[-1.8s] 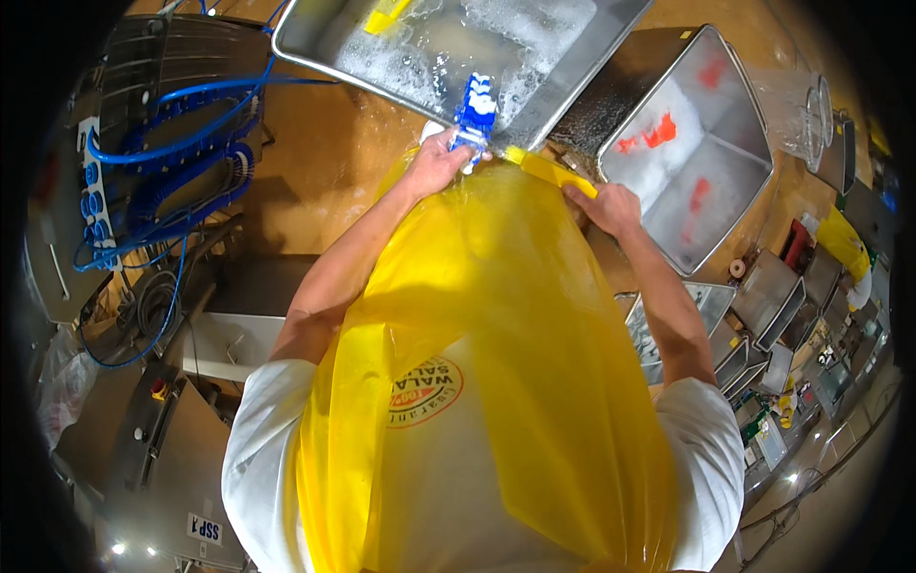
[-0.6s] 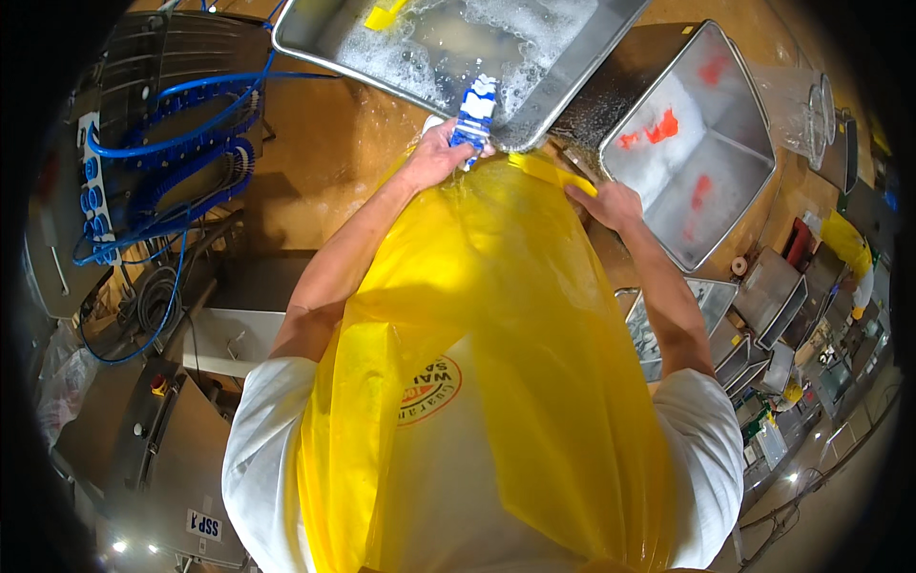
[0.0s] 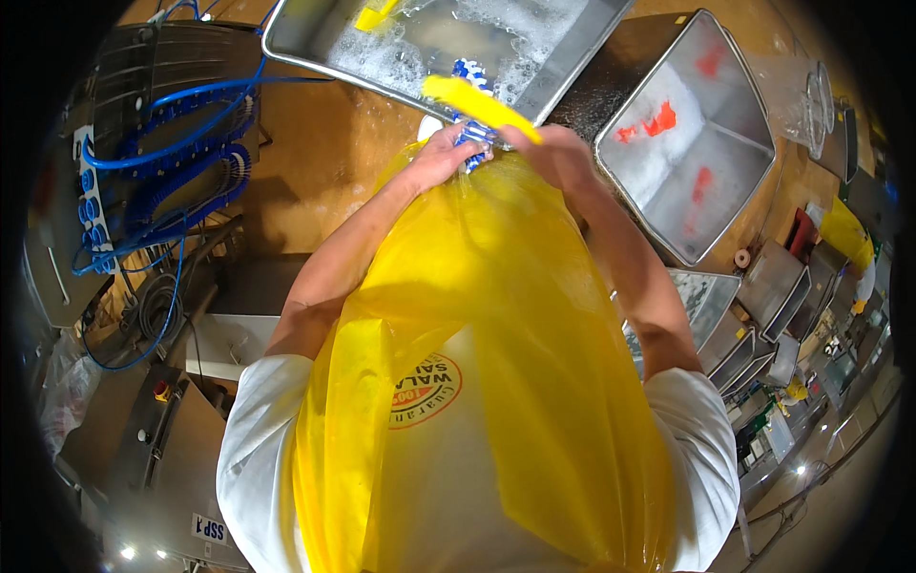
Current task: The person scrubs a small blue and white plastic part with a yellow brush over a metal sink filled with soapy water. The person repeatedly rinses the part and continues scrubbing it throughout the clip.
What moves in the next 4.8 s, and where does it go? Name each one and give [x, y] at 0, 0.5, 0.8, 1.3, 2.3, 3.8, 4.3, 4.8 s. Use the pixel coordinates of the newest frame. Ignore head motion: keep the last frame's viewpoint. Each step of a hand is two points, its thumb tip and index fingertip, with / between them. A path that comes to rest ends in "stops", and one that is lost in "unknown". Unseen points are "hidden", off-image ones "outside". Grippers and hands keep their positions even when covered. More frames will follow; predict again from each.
blue and white plastic chain loop: [474, 115] [479, 96] [454, 115] [460, 104] [460, 105] [465, 105] [472, 112] [480, 105]
yellow scrub brush: [481, 106] [489, 133] [572, 166] [525, 146] [536, 149] [551, 165] [520, 145] [466, 126]
left hand: [478, 145]/[487, 138] [469, 144]/[482, 127] [459, 164]/[469, 153] [468, 140]/[477, 136] [464, 162]/[473, 147] [462, 151]/[472, 139] [468, 158]/[478, 152] [479, 145]/[486, 135]
right hand: [521, 141]/[544, 162] [524, 163]/[550, 172] [584, 189]/[601, 202] [540, 165]/[563, 180] [546, 170]/[566, 169] [555, 180]/[569, 171] [524, 172]/[550, 174] [510, 154]/[537, 165]

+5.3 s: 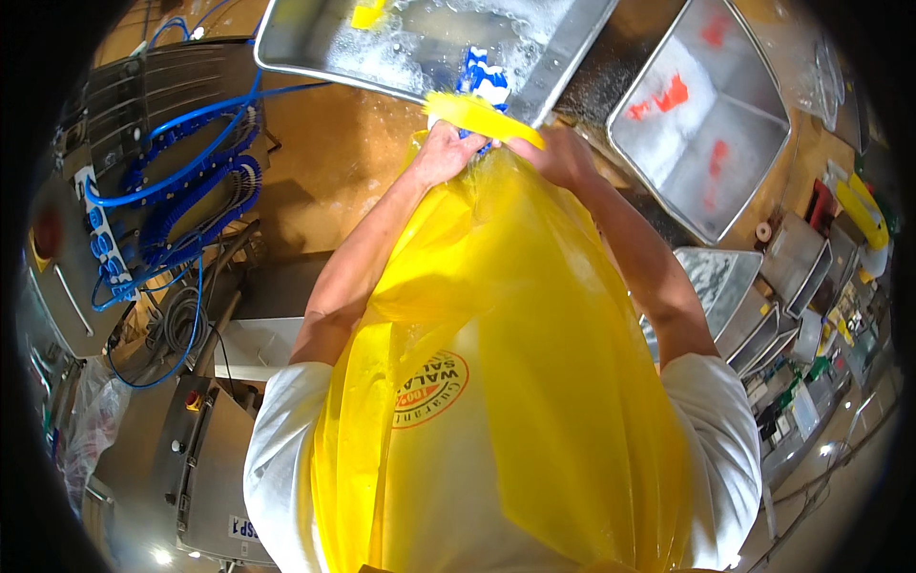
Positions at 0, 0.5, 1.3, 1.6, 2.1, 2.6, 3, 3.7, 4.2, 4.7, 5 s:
blue and white plastic chain loop: [484, 92] [463, 101] [474, 99] [472, 86] [454, 110] [457, 99] [443, 92] [425, 94] [435, 92] [449, 94] [454, 97]
yellow scrub brush: [484, 119] [541, 138] [509, 133] [465, 116] [562, 132] [540, 127] [548, 105] [554, 63] [538, 79] [577, 123] [502, 128]
left hand: [482, 138]/[490, 127] [472, 149]/[477, 128] [473, 154]/[478, 138] [475, 130]/[480, 111] [462, 160]/[476, 148] [477, 136]/[488, 129] [463, 131]/[472, 124] [452, 134]/[459, 123] [463, 121]/[472, 113] [467, 133]/[475, 124] [468, 136]/[479, 130]
right hand: [519, 141]/[541, 143] [558, 158]/[583, 159] [532, 156]/[553, 158] [501, 140]/[526, 149] [578, 160]/[586, 160] [555, 152]/[575, 155] [570, 127]/[594, 139] [518, 70]/[522, 69] [558, 86]/[582, 101] [587, 139]/[609, 145] [543, 144]/[567, 152]

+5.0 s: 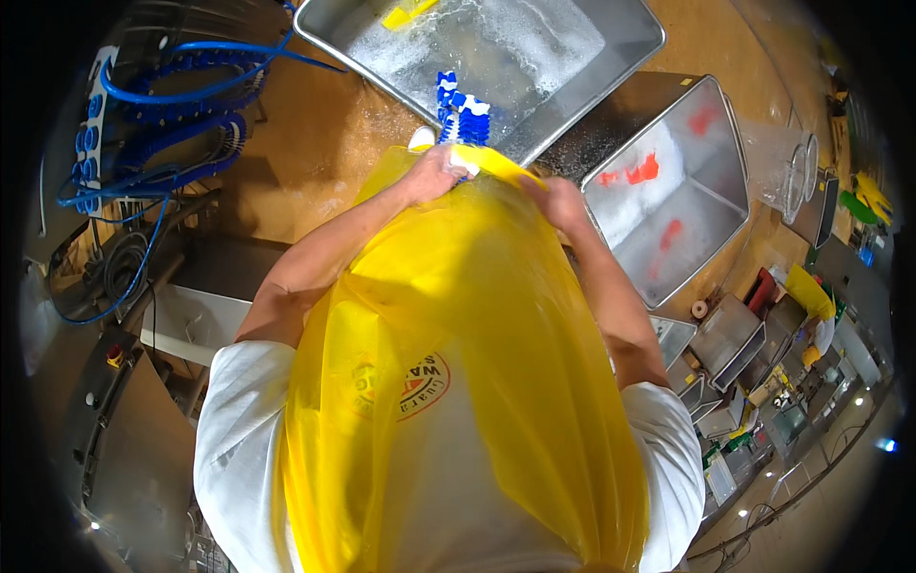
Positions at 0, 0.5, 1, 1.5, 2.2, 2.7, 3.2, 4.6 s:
blue and white plastic chain loop: [464, 122] [470, 132] [471, 131] [480, 126] [475, 137] [476, 145] [486, 123] [658, 151]
yellow scrub brush: [494, 163] [525, 184] [532, 169] [464, 153] [520, 186] [488, 137] [472, 137] [531, 302]
left hand: [464, 160]/[475, 158] [466, 169]/[475, 161] [468, 173]/[479, 165] [466, 166]/[475, 156] [466, 170]/[479, 160] [470, 172]/[483, 161] [477, 167]/[485, 159] [683, 173]/[657, 159]
right hand: [527, 186]/[544, 200] [538, 196]/[550, 204] [537, 190]/[547, 204] [500, 182]/[520, 181] [530, 201]/[543, 208] [514, 172]/[527, 185] [507, 168]/[519, 184] [530, 309]/[504, 318]

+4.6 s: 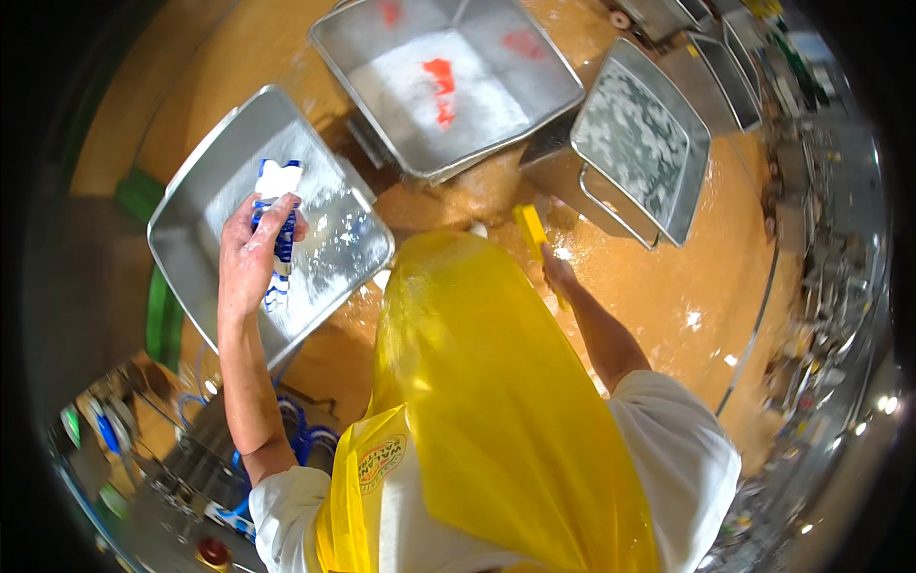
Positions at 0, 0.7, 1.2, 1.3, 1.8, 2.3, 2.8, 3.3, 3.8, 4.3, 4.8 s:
blue and white plastic chain loop: [276, 226] [715, 146] hidden hidden hidden hidden hidden hidden hidden hidden hidden
yellow scrub brush: [537, 241] [567, 314] [542, 254] [522, 227] [383, 167] [376, 154] [378, 159] [380, 164] [334, 233] [312, 211] [260, 248]
blue and white plastic chain loop: hidden hidden hidden hidden [356, 234] [356, 234] [356, 234] [341, 247] [268, 290] [330, 297] [292, 319]
left hand: [288, 199]/[294, 209] [729, 125]/[709, 106] [409, 315]/[403, 307] [399, 340]/[390, 333] [325, 276]/[316, 271] [367, 270]/[362, 266] [362, 249]/[358, 248] [354, 262]/[351, 264] [281, 303]/[242, 295] [379, 310]/[334, 287] [345, 337]/[323, 303]
right hand: [542, 245]/[546, 273] [567, 319]/[561, 342] [549, 271]/[556, 280] [529, 249]/[537, 251] [376, 210]/[400, 186] [377, 214]/[389, 199] [379, 215]/[390, 203] [380, 216]/[392, 205] [331, 229]/[346, 246] [308, 234]/[302, 241] [256, 271]/[253, 273]

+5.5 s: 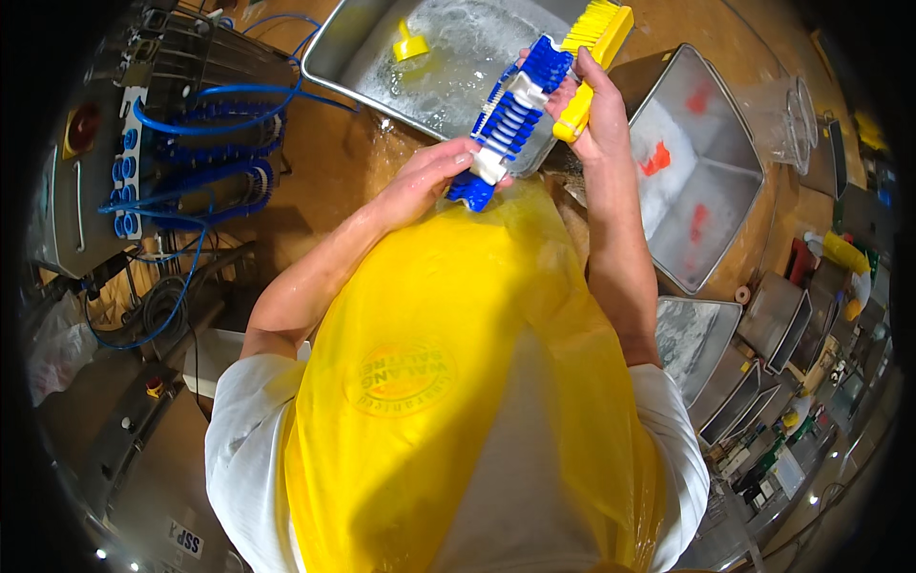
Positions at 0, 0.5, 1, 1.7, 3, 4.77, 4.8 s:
yellow scrub brush: [593, 69] [584, 66] [541, 61] [567, 86] [530, 101] [571, 101] [572, 102]
blue and white plastic chain loop: [508, 122] [513, 84] [480, 97] [489, 113] [482, 132] stops
left hand: [468, 159]/[497, 156] [496, 149]/[507, 124] [475, 163]/[480, 122] [479, 172]/[472, 144] [448, 104]/[470, 122] [469, 175]/[483, 161] [463, 181]/[478, 166]
right hand: [578, 55]/[550, 52] [571, 53]/[526, 41] [523, 61]/[494, 55] [552, 80]/[529, 77] [501, 123]/[505, 127] [568, 96]/[546, 102] [572, 96]/[551, 103]

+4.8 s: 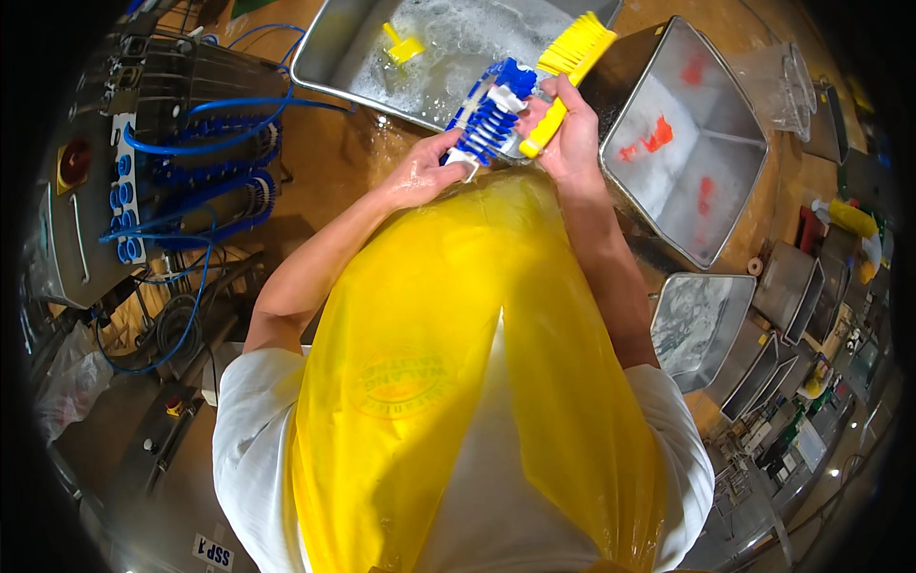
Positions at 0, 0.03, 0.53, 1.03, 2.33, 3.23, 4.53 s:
yellow scrub brush: [567, 80] [568, 81] [570, 87] [576, 93] [565, 75] [527, 83] [550, 102]
blue and white plastic chain loop: [488, 117] [487, 119] [494, 110] [497, 127] [467, 107] [452, 108] [481, 132]
left hand: [471, 165]/[484, 149] [465, 172]/[479, 155] [473, 128]/[493, 129] [485, 186]/[497, 183] [467, 169]/[485, 160] [463, 136]/[475, 120] [467, 181]/[493, 166]
right hand: [563, 76]/[541, 84] [567, 76]/[546, 85] [561, 89]/[553, 115] [572, 89]/[554, 95] [556, 70]/[537, 77] [509, 115]/[499, 119] [535, 119]/[529, 129]

